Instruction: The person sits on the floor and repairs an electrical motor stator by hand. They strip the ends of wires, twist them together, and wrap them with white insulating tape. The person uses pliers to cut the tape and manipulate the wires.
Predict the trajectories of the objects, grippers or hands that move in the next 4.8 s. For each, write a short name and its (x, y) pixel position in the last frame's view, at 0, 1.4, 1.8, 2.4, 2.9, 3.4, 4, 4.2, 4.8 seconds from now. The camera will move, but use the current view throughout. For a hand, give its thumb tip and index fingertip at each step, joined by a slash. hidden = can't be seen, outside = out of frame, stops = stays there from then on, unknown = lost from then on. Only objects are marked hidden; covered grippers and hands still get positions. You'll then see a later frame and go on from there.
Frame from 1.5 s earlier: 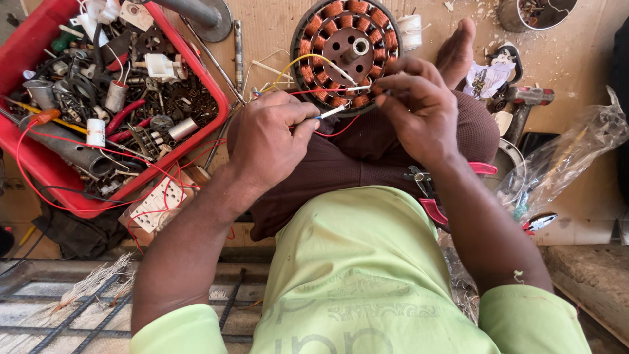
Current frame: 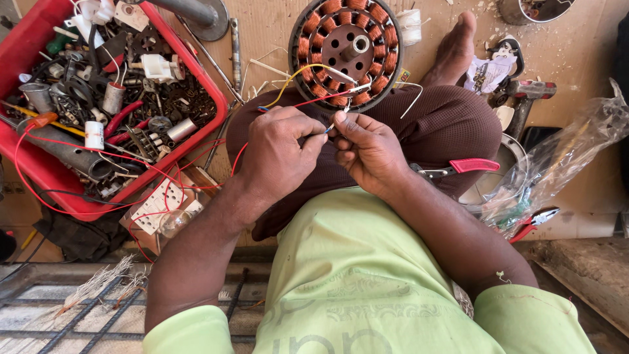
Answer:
bunch of colored lead wires with white sleeves: (339, 96) (340, 98) (339, 93) (341, 84) (342, 84) (351, 84) (353, 85) (352, 86) (342, 89)
left hand: (323, 136)/(320, 132) (327, 136)/(325, 129) (321, 110)/(318, 102) (324, 95)/(320, 87) (326, 99)/(322, 79) (346, 93)/(349, 83) (346, 95)/(349, 82) (346, 94)/(349, 84) (323, 78)/(329, 59)
right hand: (343, 115)/(341, 126) (348, 109)/(341, 118) (357, 120)/(355, 117) (363, 92)/(367, 81) (365, 91)/(364, 78) (375, 86)/(372, 76) (375, 93)/(364, 81) (376, 89)/(365, 79) (361, 98)/(358, 84)

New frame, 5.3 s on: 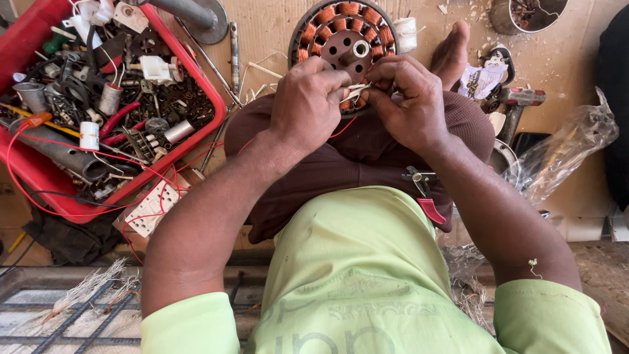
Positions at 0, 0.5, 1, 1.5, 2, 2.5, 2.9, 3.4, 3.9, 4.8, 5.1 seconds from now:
bunch of colored lead wires with white sleeves: (354, 91) (353, 93) (356, 97) (348, 102) (345, 94) (342, 87) (346, 89) (348, 94) (330, 99) (342, 97) (343, 98)
left hand: (345, 91)/(347, 87) (346, 102)/(352, 87) (340, 101)/(350, 87) (336, 102)/(343, 89) (333, 97)/(340, 84) (327, 93)/(333, 82) (331, 95)/(337, 81) (338, 96)/(343, 83) (320, 115)/(307, 81) (335, 100)/(339, 87) (338, 102)/(336, 89)
right hand: (367, 93)/(373, 79) (368, 97)/(360, 83) (370, 95)/(360, 85) (364, 105)/(352, 89) (356, 104)/(355, 90) (353, 97)/(355, 82) (353, 98)/(354, 81) (358, 100)/(355, 96) (356, 101)/(355, 90) stops

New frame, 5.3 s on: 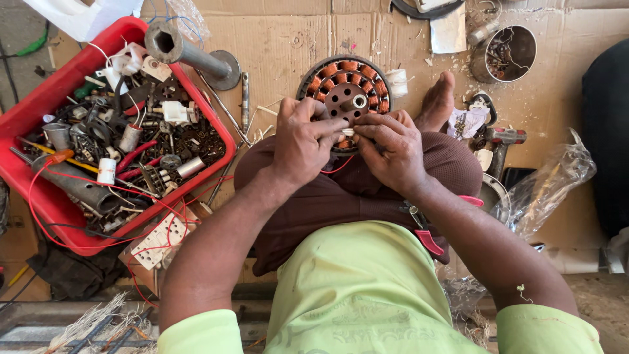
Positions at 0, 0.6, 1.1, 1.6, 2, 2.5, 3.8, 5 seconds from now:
round motor stator with copper coils: (344, 103) (344, 104) (345, 104) (343, 104) (344, 105) (345, 104) (355, 95) (353, 95)
bunch of colored lead wires with white sleeves: (348, 132) (356, 131) (356, 132) (355, 131) (355, 132) (349, 133) (359, 123) (363, 127)
right hand: (358, 139)/(357, 130) (372, 129)/(368, 116) (369, 133)/(359, 120) (370, 132)/(366, 120) (369, 136)/(365, 125) (358, 139)/(356, 124) (522, 131)/(526, 126) (438, 81)/(433, 73)

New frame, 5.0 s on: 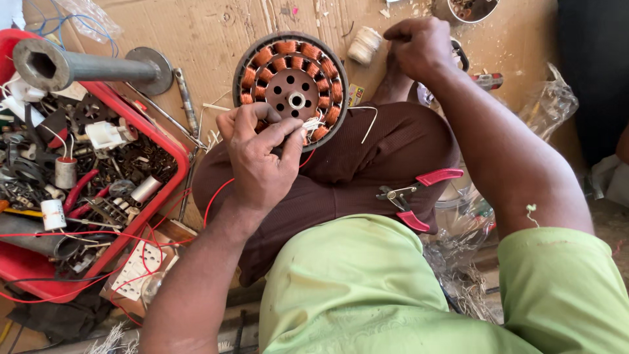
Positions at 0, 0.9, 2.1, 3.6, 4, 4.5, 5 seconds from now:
spool of white thread: (365, 45) (374, 45) (408, 57) outside outside outside hidden
length of white thread: hidden hidden (432, 117) (460, 164) (472, 121) (392, 202) (381, 177)
left hand: (300, 132)/(299, 123) (302, 139)/(300, 126) (299, 134)/(297, 120) (298, 123)/(299, 108) (304, 123)/(305, 112) (307, 134)/(306, 125) (299, 130)/(299, 123)
right hand: (396, 40)/(389, 31) (374, 53)/(380, 51) (452, 169)/(442, 158) (524, 265)/(516, 251) (524, 228)/(524, 213) (465, 330)/(442, 321) (474, 313)/(450, 307)

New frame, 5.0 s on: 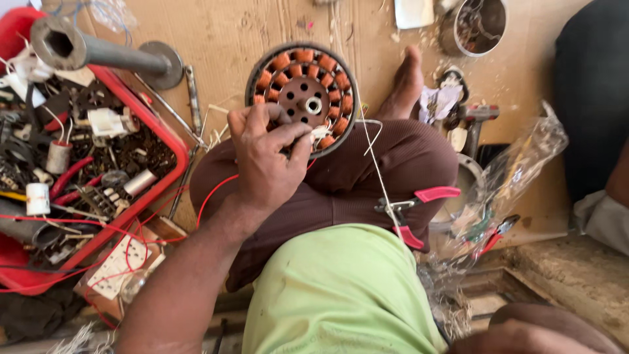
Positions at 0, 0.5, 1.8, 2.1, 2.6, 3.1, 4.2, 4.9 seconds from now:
round motor stator with copper coils: (302, 99) (304, 97) (312, 96) (310, 98) (309, 98) (309, 98) (314, 93) (316, 94)
length of white thread: (383, 192) (401, 201) (339, 165) (333, 154) (328, 149) stops
left hand: (307, 137)/(308, 130) (310, 136)/(309, 130) (316, 135)/(316, 127) (315, 135)/(315, 128) (315, 135)/(315, 128) (316, 135)/(316, 128) (320, 139)/(318, 130) (321, 139)/(316, 130)
right hand: (463, 335)/(440, 327) (454, 325)/(431, 318) (347, 175)/(351, 172) (336, 162)/(340, 162) (330, 154)/(336, 153) (326, 150)/(331, 148) (324, 147)/(330, 149) (322, 149)/(334, 144)

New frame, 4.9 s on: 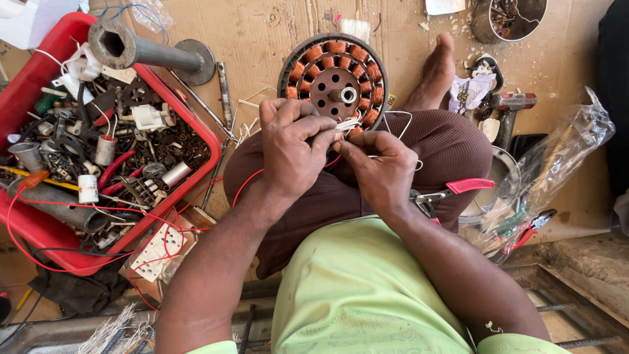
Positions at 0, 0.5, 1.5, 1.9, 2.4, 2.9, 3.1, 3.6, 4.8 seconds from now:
round motor stator with copper coils: (333, 88) (333, 91) (333, 92) (334, 96) (326, 101) (328, 90) stops
bunch of colored lead wires with white sleeves: (347, 125) (342, 128) (347, 125) (345, 137) (346, 130) (354, 115) stops
length of white thread: (344, 141) (353, 151) (355, 140) (354, 146) (372, 155) (361, 129) (357, 128) (356, 127) (377, 127)
left hand: (338, 133)/(333, 124) (334, 133)/(332, 124) (339, 135)/(334, 130) (339, 132)/(332, 129) (344, 134)/(340, 135) (347, 124)/(341, 124) (346, 126)/(342, 122) (344, 125)/(342, 125) (346, 121)/(343, 121)
right hand: (339, 143)/(351, 139) (354, 115)/(356, 111) (366, 150)/(365, 150) (340, 124)/(347, 81) (327, 110)/(323, 85) (366, 130)/(373, 116) (366, 122)/(367, 103) (367, 125)/(361, 108) (395, 140)/(389, 123)

